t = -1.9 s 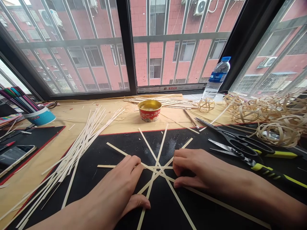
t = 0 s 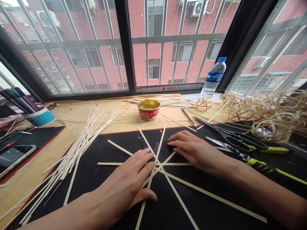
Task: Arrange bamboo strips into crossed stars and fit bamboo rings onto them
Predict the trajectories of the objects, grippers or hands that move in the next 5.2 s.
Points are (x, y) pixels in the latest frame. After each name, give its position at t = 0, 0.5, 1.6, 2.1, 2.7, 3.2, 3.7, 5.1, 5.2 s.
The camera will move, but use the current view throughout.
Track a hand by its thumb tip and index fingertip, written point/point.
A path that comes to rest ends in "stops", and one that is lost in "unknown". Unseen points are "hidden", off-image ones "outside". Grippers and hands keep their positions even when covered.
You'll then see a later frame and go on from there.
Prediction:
crossed bamboo strip star: (158, 166) (158, 166) (157, 166) (157, 165) (158, 167) (157, 171) (170, 153) hidden hidden
left hand: (155, 194)/(160, 166) (153, 194)/(158, 168) (156, 194)/(153, 162) (156, 195)/(154, 162) (123, 161)/(130, 163) (111, 163)/(109, 168) (52, 161)/(48, 158) unknown
right hand: (173, 149)/(167, 149) (171, 144)/(163, 140) (172, 146)/(165, 138) (173, 146)/(165, 137) (189, 164)/(190, 159) (203, 170)/(210, 172) (269, 161)/(253, 153) unknown

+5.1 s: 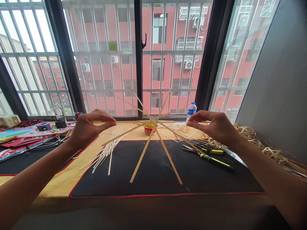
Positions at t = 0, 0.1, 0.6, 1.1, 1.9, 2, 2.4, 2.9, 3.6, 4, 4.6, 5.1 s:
crossed bamboo strip star: (154, 123) (155, 125) (155, 121) (156, 125) (151, 122) (151, 124) (153, 124) (152, 146) (152, 153) stops
left hand: (115, 124)/(116, 122) (116, 124)/(116, 122) (114, 122)/(115, 121) (114, 124)/(115, 123) (121, 121)/(118, 119) (124, 122)/(121, 121) (127, 120)/(124, 121) (130, 139)/(128, 142) (146, 151)/(151, 148) (151, 160)/(157, 151) (150, 156)/(157, 152) (148, 156)/(156, 152)
right hand: (186, 125)/(189, 124) (187, 124)/(190, 123) (189, 123)/(191, 123) (189, 124)/(191, 123) (182, 125)/(183, 123) (180, 125)/(181, 123) (178, 122)/(180, 123) (172, 142)/(174, 144) (162, 148)/(161, 150) (158, 155)/(154, 153) (159, 151)/(160, 154) (182, 132)/(181, 133)

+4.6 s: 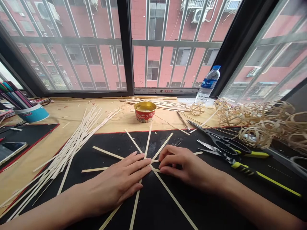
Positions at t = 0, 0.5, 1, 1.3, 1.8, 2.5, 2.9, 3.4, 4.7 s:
dark red pencil: (183, 121) (183, 121) (182, 118) (205, 101) (161, 127) (161, 118) (228, 102) (162, 158) (161, 162)
left hand: (141, 184)/(156, 171) (137, 181)/(153, 170) (139, 184)/(153, 171) (133, 172)/(145, 156) (134, 164)/(146, 152) (127, 159)/(140, 147) (140, 175)/(149, 168) (137, 180)/(149, 163) (142, 194)/(142, 179)
right hand: (161, 169)/(161, 173) (201, 125)/(198, 125) (178, 121)/(181, 120) (197, 96)/(200, 95) (164, 131)/(168, 136) (164, 115)/(163, 118) (195, 109)/(195, 105) (153, 163)/(148, 159) (150, 178)/(144, 159)

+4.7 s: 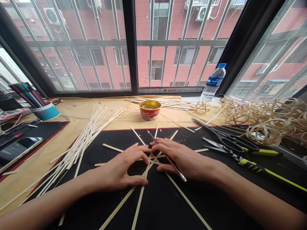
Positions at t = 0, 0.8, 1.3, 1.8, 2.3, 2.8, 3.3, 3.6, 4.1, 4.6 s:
dark red pencil: (167, 156) (168, 156) (168, 156) (168, 157) (153, 172) (154, 172) (195, 137) (194, 146) (188, 145) (187, 144)
left hand: (149, 184)/(149, 170) (147, 182)/(151, 169) (140, 179)/(152, 167) (142, 179)/(150, 168) (141, 178)/(153, 160) (144, 178)/(153, 162) (141, 178)/(153, 164) (141, 178)/(154, 164) (140, 180)/(156, 162) (143, 177)/(159, 162)
right hand: (157, 170)/(151, 153) (158, 170)/(151, 155) (157, 170)/(150, 153) (157, 166)/(149, 153) (153, 187)/(152, 190) (153, 186)/(157, 192) (180, 124)/(164, 131) (163, 138)/(160, 141) (159, 149)/(157, 152) (157, 149)/(155, 153)

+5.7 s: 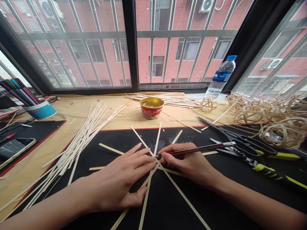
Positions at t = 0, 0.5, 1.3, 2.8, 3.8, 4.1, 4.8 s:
dark red pencil: (196, 149) (204, 143) (205, 151) (202, 149) (198, 161) (196, 162) (195, 164)
left hand: (145, 187)/(161, 167) (145, 188)/(162, 168) (144, 185)/(164, 170) (143, 186)/(164, 170) (143, 187)/(159, 170) (143, 188)/(157, 173) (144, 188)/(156, 176)
right hand: (162, 155)/(158, 159) (167, 150)/(168, 155) (170, 158)/(167, 162) (171, 163)/(172, 170) (164, 171)/(158, 173) (161, 172)/(154, 175) (161, 174)/(153, 176)

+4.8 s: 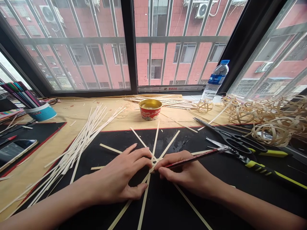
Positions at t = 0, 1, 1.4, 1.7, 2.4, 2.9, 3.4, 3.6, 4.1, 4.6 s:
dark red pencil: (190, 160) (176, 145) (176, 147) (177, 147) (260, 122) (241, 140) (264, 146) stops
left hand: (143, 184)/(155, 173) (143, 187)/(149, 151) (143, 187)/(147, 143) (143, 187)/(146, 144) (143, 188)/(148, 144) (141, 188)/(153, 146) (143, 189)/(153, 148) (141, 189)/(154, 152) (139, 188)/(151, 150) (138, 186)/(151, 153)
right hand: (159, 171)/(152, 173) (149, 157)/(150, 160) (150, 158)/(149, 161) (151, 159)/(149, 162) (193, 116)/(191, 117) (239, 120)/(227, 124) (170, 153)/(155, 148) (162, 161)/(150, 152) (163, 161)/(152, 150) (163, 159)/(153, 149)

